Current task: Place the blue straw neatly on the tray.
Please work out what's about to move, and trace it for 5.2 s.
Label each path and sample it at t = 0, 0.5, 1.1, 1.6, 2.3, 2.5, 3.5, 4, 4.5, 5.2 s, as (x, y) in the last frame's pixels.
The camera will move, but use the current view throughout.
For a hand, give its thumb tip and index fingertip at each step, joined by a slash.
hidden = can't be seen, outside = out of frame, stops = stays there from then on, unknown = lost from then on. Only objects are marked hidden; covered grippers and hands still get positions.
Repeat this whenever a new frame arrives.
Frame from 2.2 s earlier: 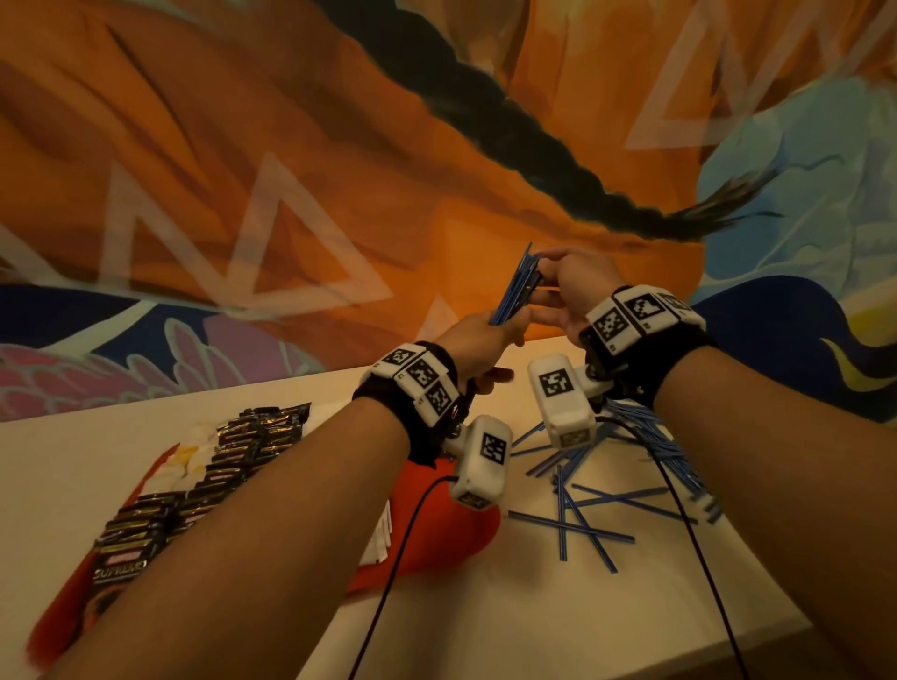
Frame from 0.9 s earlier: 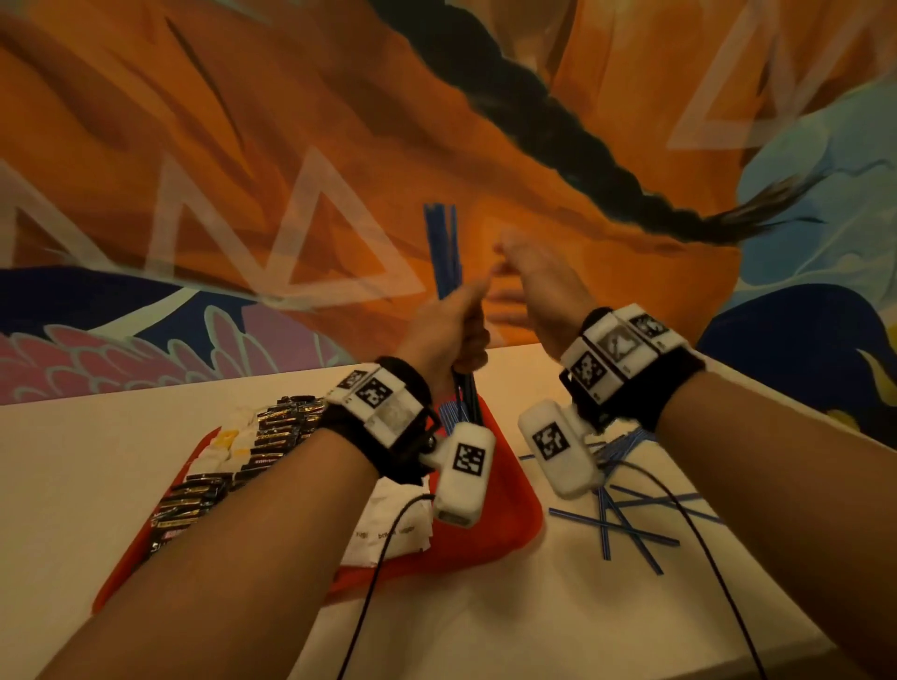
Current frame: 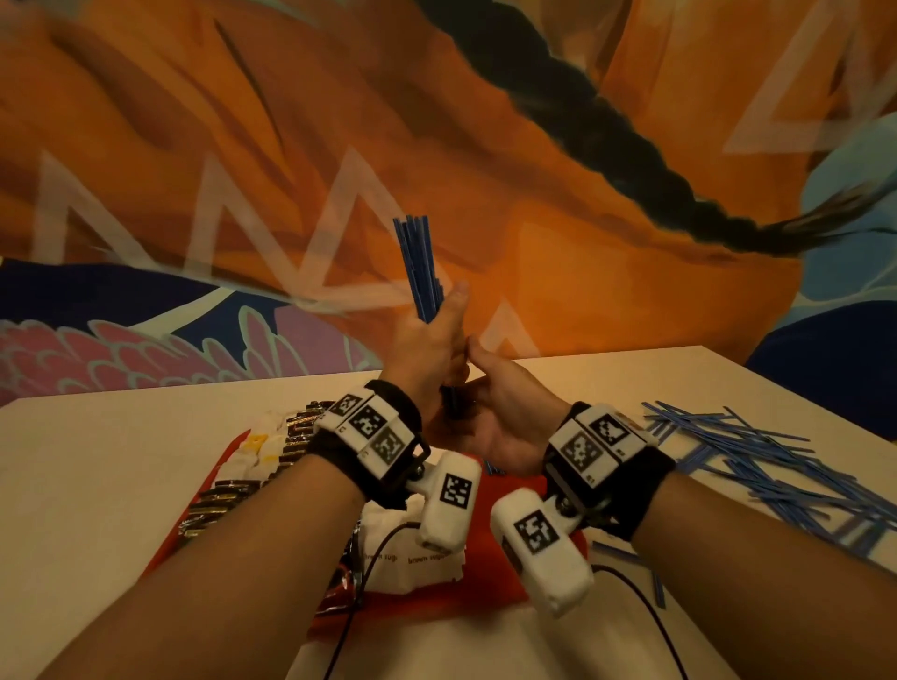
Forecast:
bundle of blue straws: (433, 314) (449, 347) (443, 370) (432, 346) (438, 335) (436, 314) (431, 345) (426, 349) (349, 342) (273, 329)
single blue straw: hidden hidden hidden hidden hidden hidden (407, 504) (407, 504) (385, 508) (357, 514)
left hand: (466, 287)/(450, 330) (465, 354)/(453, 370) (437, 369)/(431, 327) (439, 359)/(448, 328) (437, 332)/(443, 321) (409, 313)/(417, 303) (439, 328)/(435, 333) (405, 288)/(396, 333) (294, 276)/(311, 315) (215, 275)/(217, 305)
right hand: (463, 334)/(421, 393) (444, 276)/(456, 334) (450, 362)/(437, 361) (459, 351)/(484, 365) (438, 355)/(459, 342) (450, 332)/(455, 307) (440, 365)/(445, 378) (458, 365)/(438, 355) (367, 392)/(364, 345) (380, 526)/(392, 513)

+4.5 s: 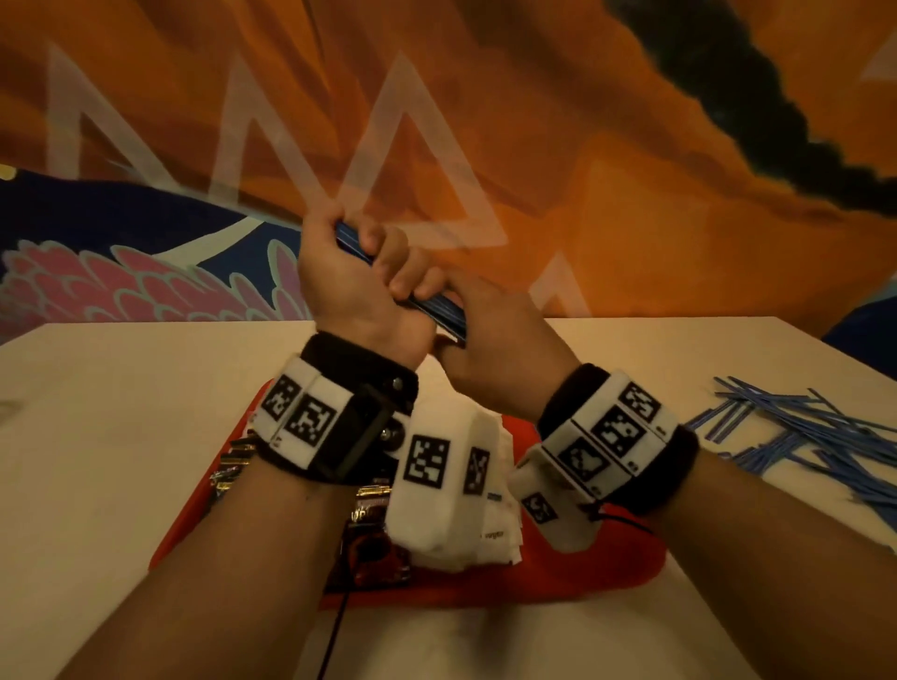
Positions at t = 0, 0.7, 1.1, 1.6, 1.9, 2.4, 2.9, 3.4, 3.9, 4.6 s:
bundle of blue straws: (406, 285) (315, 263) (333, 275) (377, 296) (391, 286) (434, 281) (442, 274) (429, 277) (442, 285) (531, 293)
single blue straw: (442, 483) (408, 485) (447, 355) (367, 305) hidden hidden hidden hidden hidden hidden
left hand: (344, 196)/(367, 247) (246, 190)/(249, 227) (272, 201)/(273, 231) (336, 220)/(335, 236) (319, 212)/(324, 240) (379, 218)/(390, 215) (381, 205)/(375, 237) (376, 198)/(386, 240) (318, 173)/(373, 226) (441, 200)/(479, 252)
right hand: (422, 346)/(419, 290) (427, 495)/(440, 482) (460, 359)/(466, 367) (395, 291)/(398, 297) (479, 214)/(432, 264) (483, 180)/(456, 221) (520, 149)/(463, 197) (445, 341)/(453, 347) (459, 329)/(464, 348) (548, 342)/(553, 349)

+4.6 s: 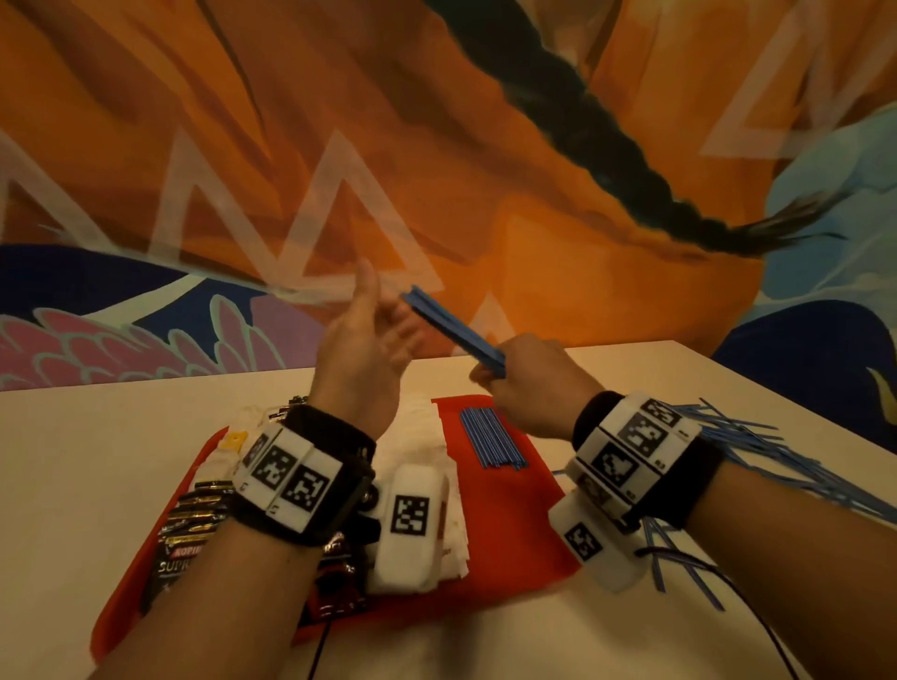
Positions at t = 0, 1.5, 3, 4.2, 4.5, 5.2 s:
bundle of blue straws: (460, 334) (523, 497) (523, 498) hidden hidden hidden
left hand: (377, 263)/(412, 303) (553, 482)/(522, 475) (521, 517)/(507, 485) (664, 543)/(639, 467) (660, 485)/(645, 445) (700, 466)/(654, 447)
right hand: (477, 374)/(482, 380) (577, 528)/(559, 473) (531, 546)/(519, 495) (772, 554)/(743, 499) (723, 507)/(699, 472) (711, 472)/(703, 456)

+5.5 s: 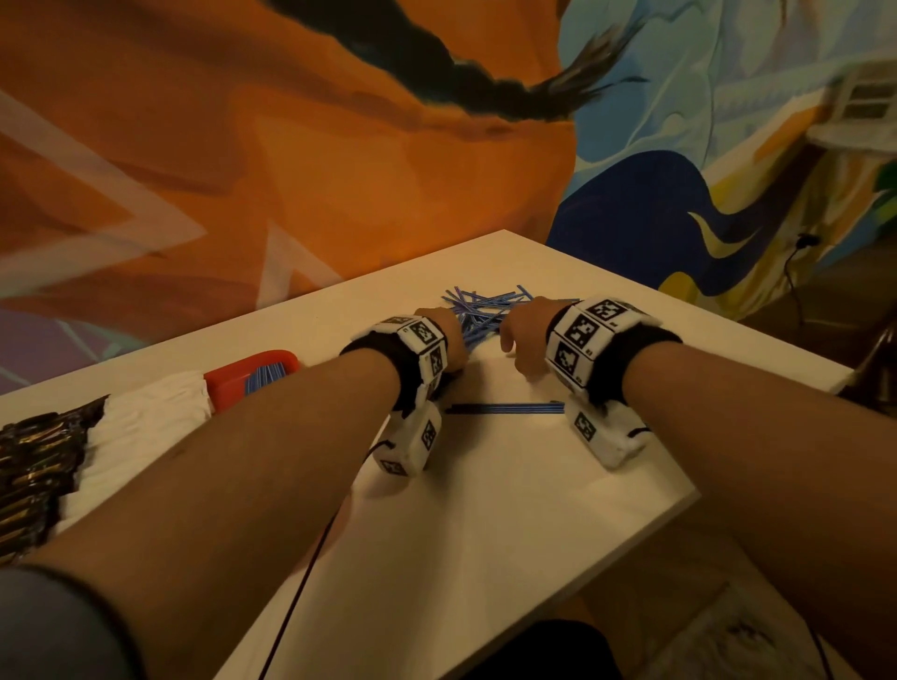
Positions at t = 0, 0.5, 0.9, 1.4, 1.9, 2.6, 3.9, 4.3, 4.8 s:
bundle of blue straws: (457, 351) (432, 342) (409, 317) (353, 262) (224, 253) (12, 268) outside (33, 322) (23, 334)
left hand: (460, 356)/(441, 353) (436, 344)/(438, 352) (415, 320)/(420, 312) (363, 241)/(365, 254) (234, 224)/(238, 242) (33, 231)/(45, 274) (24, 261)/outside (133, 294)/(88, 344) (127, 289)/(64, 338)
right hand: (515, 364)/(511, 346) (515, 367)/(517, 357) (512, 371)/(511, 358) (489, 365)/(493, 352) (256, 368)/(282, 382) (152, 414)/(142, 435) (57, 269)/(37, 245) outside outside

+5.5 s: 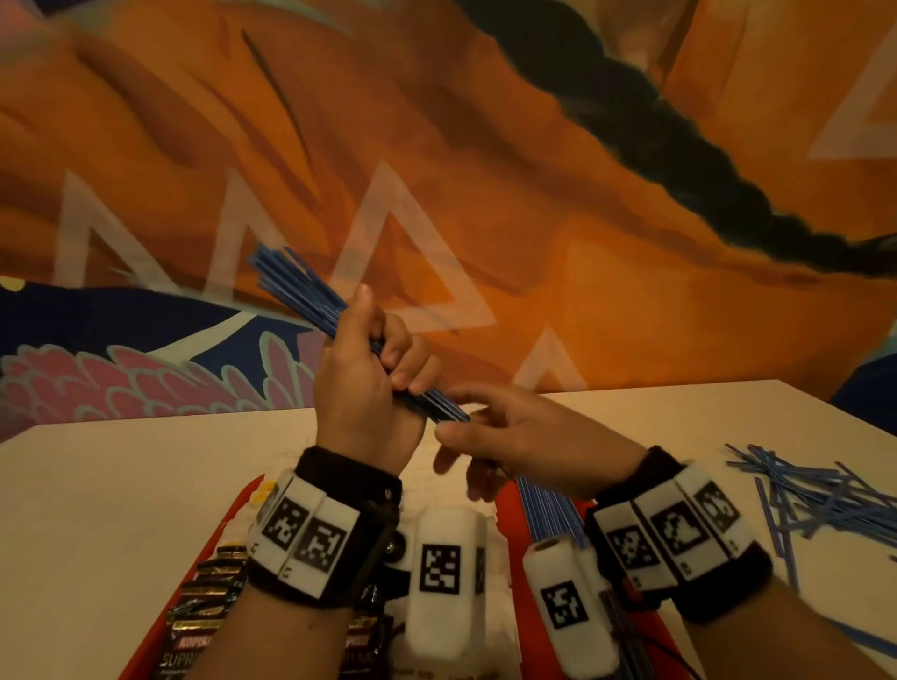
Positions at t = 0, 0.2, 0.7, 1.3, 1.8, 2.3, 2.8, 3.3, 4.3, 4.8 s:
bundle of blue straws: (362, 336) (365, 344) (382, 345) (371, 350) (394, 353) (436, 414) (458, 392) (453, 399) (424, 383) (382, 371)
left hand: (369, 283)/(383, 340) (376, 292)/(385, 345) (398, 296)/(408, 342) (371, 294)/(389, 339) (423, 305)/(418, 351) (500, 393)/(489, 356) (476, 394)/(461, 304) (519, 387)/(500, 394) (399, 277)/(443, 367) (295, 282)/(374, 363)
right hand: (428, 427)/(419, 403) (418, 428)/(427, 446) (437, 437)/(430, 417) (513, 324)/(459, 359) (470, 335)/(430, 364) (468, 347)/(446, 368) (492, 420)/(447, 358) (509, 299)/(503, 243) (494, 308)/(464, 278) (401, 454)/(419, 463)

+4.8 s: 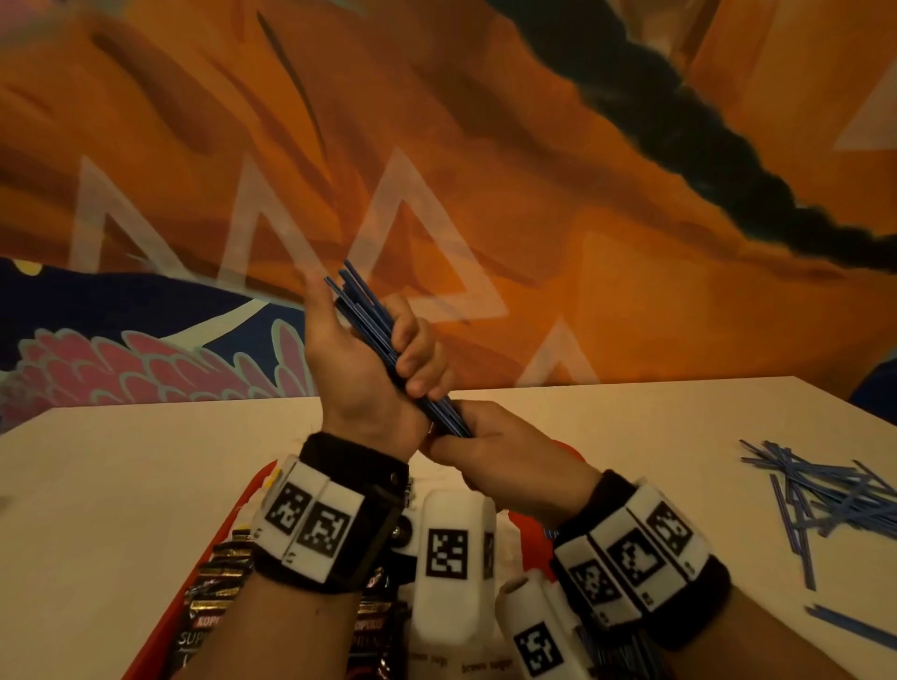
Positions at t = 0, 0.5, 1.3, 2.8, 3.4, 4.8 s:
bundle of blue straws: (401, 358) (415, 371) (418, 382) (433, 375) (439, 375) (440, 389)
left hand: (315, 266)/(393, 348) (383, 298)/(399, 332) (372, 293)/(388, 285) (351, 294)/(386, 318) (328, 295)/(367, 325) (356, 285)/(388, 335)
right hand: (418, 441)/(436, 451) (422, 435)/(441, 433) (419, 463)/(431, 453) (445, 411)/(462, 426) (435, 409)/(445, 362) (454, 436)/(452, 450)

